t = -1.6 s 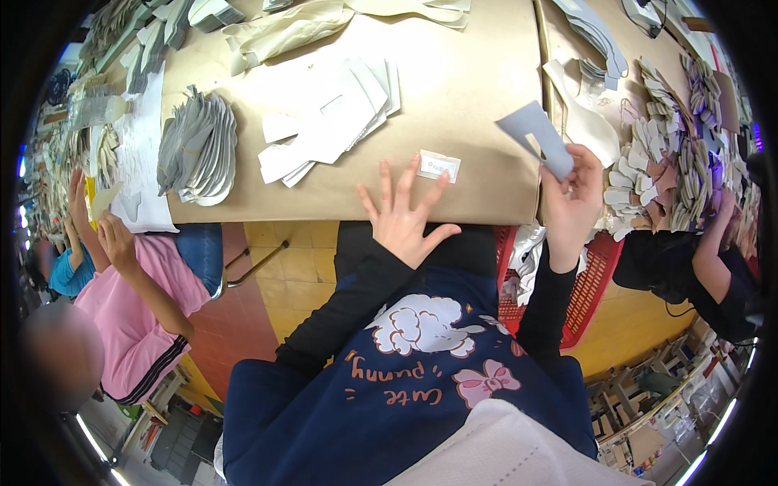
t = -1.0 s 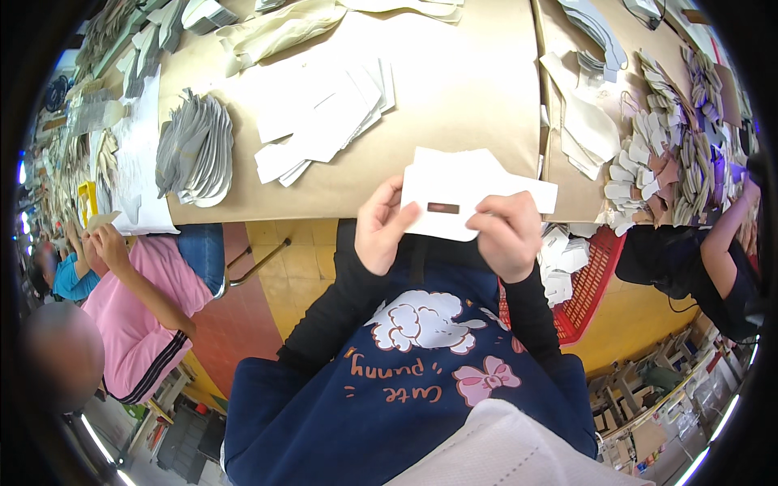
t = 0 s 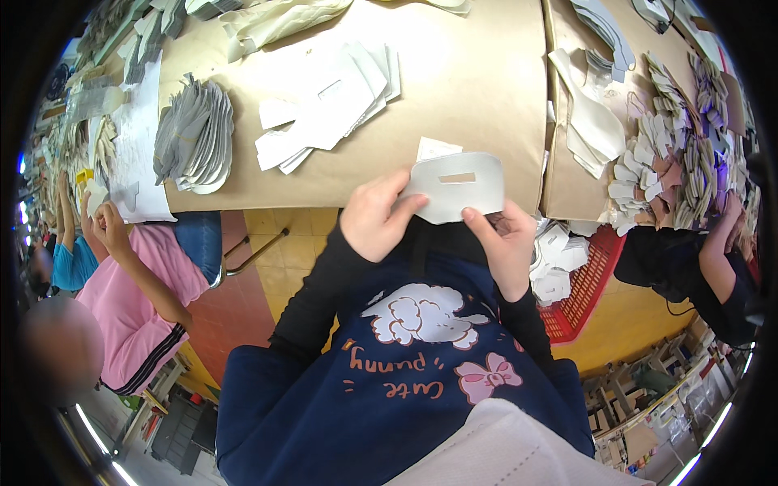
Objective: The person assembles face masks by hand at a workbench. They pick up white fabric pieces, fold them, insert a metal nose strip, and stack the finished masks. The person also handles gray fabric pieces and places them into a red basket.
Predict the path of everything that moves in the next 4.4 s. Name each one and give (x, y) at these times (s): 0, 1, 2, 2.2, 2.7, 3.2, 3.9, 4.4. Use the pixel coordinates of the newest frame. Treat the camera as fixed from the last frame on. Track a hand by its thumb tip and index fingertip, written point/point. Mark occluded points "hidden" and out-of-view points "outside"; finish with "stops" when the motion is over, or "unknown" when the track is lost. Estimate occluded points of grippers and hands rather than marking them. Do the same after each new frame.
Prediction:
white fabric piece with slot: (457, 187) (430, 178) (436, 168) stops
left hand: (419, 206)/(421, 182) (416, 166)/(411, 152) (417, 161)/(418, 152) stops
right hand: (467, 208)/(465, 196) (467, 181)/(467, 173) (465, 175)/(468, 165) (466, 176)/(468, 166) (464, 174)/(467, 165) stops

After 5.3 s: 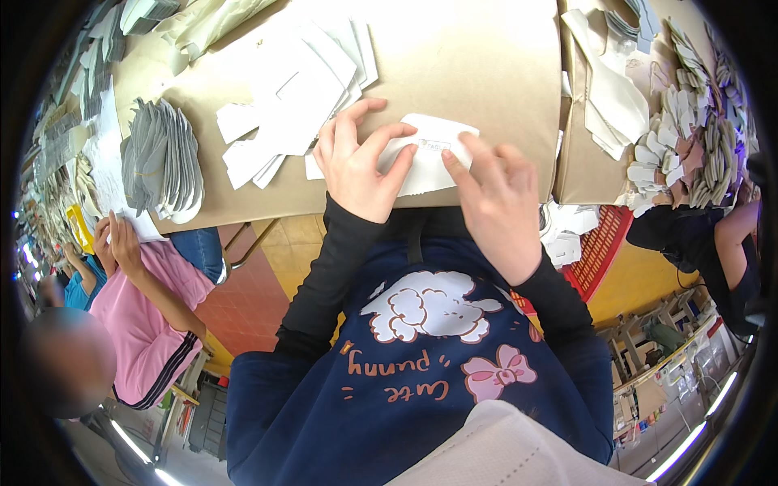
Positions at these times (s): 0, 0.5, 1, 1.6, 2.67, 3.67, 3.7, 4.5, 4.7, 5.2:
white fabric piece with slot: (428, 154) (424, 152) (427, 151) (418, 145) (437, 197) (463, 180) (466, 179) (497, 56) stops
small white printed label: (435, 146) (435, 146) (435, 146) hidden (461, 225) (498, 215) (501, 213) (514, 44) stops
left hand: (408, 151)/(409, 134) (407, 150)/(410, 133) (408, 149)/(409, 130) (393, 153)/(406, 120) (413, 210)/(430, 223) (452, 230)/(472, 227) (455, 231)/(474, 227) (456, 65)/(464, 10) (363, 76)/(356, 39) (298, 107)/(267, 79)
right hand: (471, 181)/(454, 157) (447, 177)/(428, 134) (470, 192)/(465, 147) (451, 172)/(419, 131) (464, 205)/(450, 187) (512, 192)/(517, 186) (514, 188)/(518, 183) (607, 211)/(611, 207) (619, 209)/(624, 205) (633, 187)/(644, 184)

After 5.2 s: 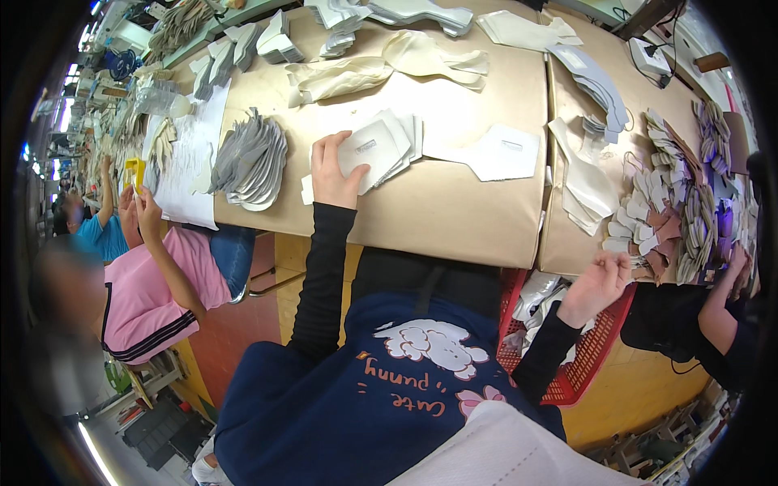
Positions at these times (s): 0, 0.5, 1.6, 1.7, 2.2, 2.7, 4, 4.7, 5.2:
white fabric piece with slot: (368, 153) (452, 242) (475, 248) (475, 247) (469, 216) (469, 218) (468, 226) (465, 223) (463, 213)
small white printed label: (366, 145) (460, 236) (486, 241) (485, 239) (476, 210) (475, 213) (483, 249) (481, 242) (478, 233)
left hand: (364, 166)/(351, 139) (441, 220)/(448, 200) (458, 241)/(467, 200) (458, 238)/(467, 198) (447, 232)/(462, 218) (445, 231)/(463, 217) (451, 255)/(463, 256) (457, 253)/(463, 255) (454, 249)/(462, 251)
right hand: (609, 259)/(618, 256) (540, 256)/(533, 246) (502, 249)/(494, 243) (500, 246)/(498, 240) (494, 246)/(489, 222) (487, 257)/(487, 225) (473, 278)/(484, 254) (480, 260)/(483, 249) (475, 259)/(480, 247)

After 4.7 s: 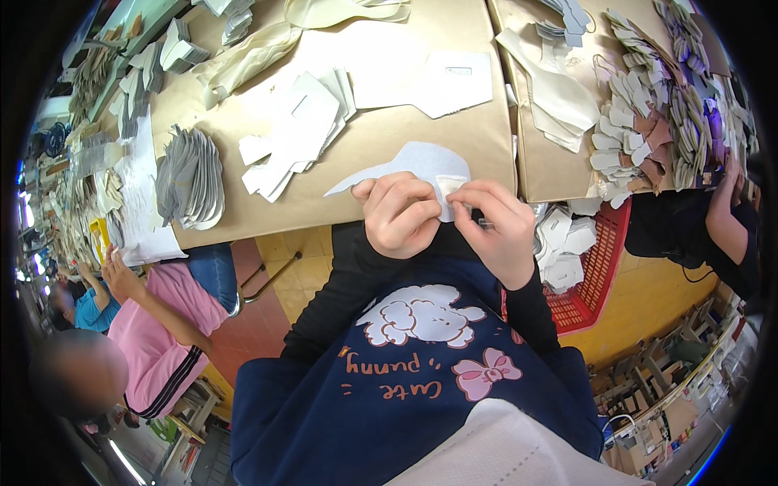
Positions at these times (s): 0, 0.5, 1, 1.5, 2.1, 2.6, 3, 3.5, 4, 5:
white fabric piece with slot: (425, 173) (422, 163) (395, 150) (409, 150) (447, 139) (411, 189) (412, 196) (416, 184) (438, 209) (440, 153)
small white printed label: (450, 190) (443, 180) (430, 169) (443, 168) hidden hidden hidden (433, 171) (402, 193) (435, 195)
left hand: (427, 207)/(433, 210) (422, 203)/(430, 205) (422, 191)/(425, 199) (408, 191)/(413, 189) (428, 188)/(441, 154) (411, 204)/(419, 191) (415, 211)/(419, 205) (421, 200)/(420, 190) (364, 194)/(370, 194) (405, 204)/(408, 205)
right hand: (455, 209)/(454, 196) (447, 210)/(450, 196) (447, 189)/(448, 184) (509, 129)/(493, 131) (446, 177)/(448, 180) (434, 203)/(432, 209) (430, 215)/(438, 220) (457, 209)/(440, 221) (492, 200)/(467, 211) (427, 198)/(424, 198)

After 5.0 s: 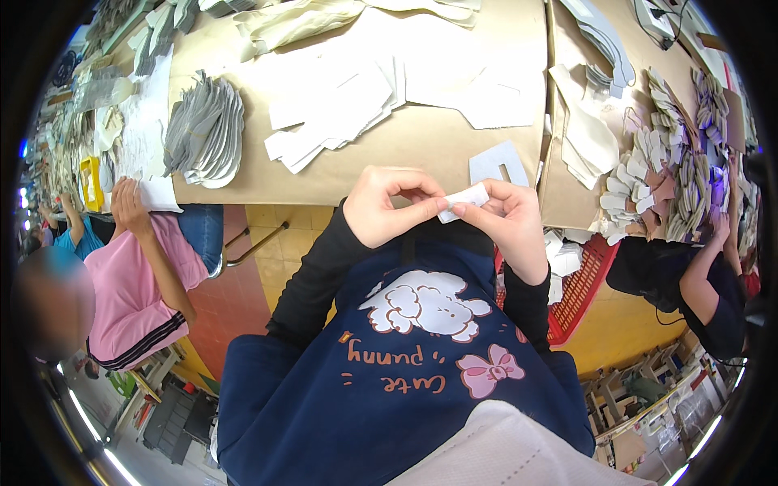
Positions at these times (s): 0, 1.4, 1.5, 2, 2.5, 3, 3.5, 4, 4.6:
white fabric piece with slot: (498, 170) (498, 170) (498, 170) (498, 170) (498, 170) (498, 170) (501, 184) (528, 218) (449, 204)
small white printed label: (463, 200) (468, 197) (471, 203) (483, 203) (454, 172) stops
left hand: (437, 204)/(438, 205) (432, 191)/(430, 188) (424, 183)/(420, 181) (452, 207)/(447, 199) (433, 170)/(430, 169) (448, 213)/(461, 176) (455, 221)/(466, 178) (478, 272)/(502, 235) (425, 201)/(429, 191)
right hand: (457, 203)/(453, 201) (451, 200)/(448, 199) (457, 205)/(454, 203) (465, 205)/(460, 201) (495, 178)/(505, 167) (553, 170)/(537, 161) (500, 186)/(527, 154) (539, 193)/(555, 171) (486, 207)/(497, 177)

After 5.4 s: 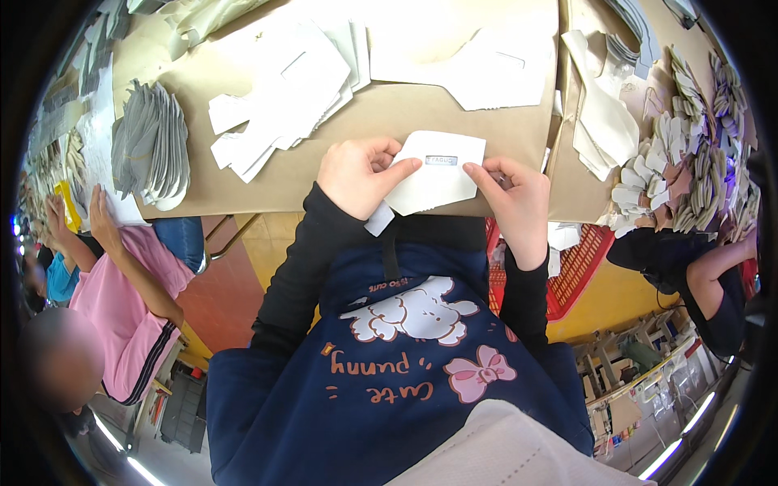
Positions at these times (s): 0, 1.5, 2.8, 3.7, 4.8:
white fabric piece with slot: (435, 171) (436, 169) (433, 176) (434, 179) (436, 188)
left hand: (411, 165)/(400, 162) (413, 159)/(396, 159) (415, 156)/(398, 150) (393, 189)/(418, 157) (409, 162)/(401, 138)
right hand: (471, 169)/(477, 171) (465, 167)/(480, 176) (446, 164)/(445, 147) (448, 165)/(448, 146) (462, 175)/(462, 154)

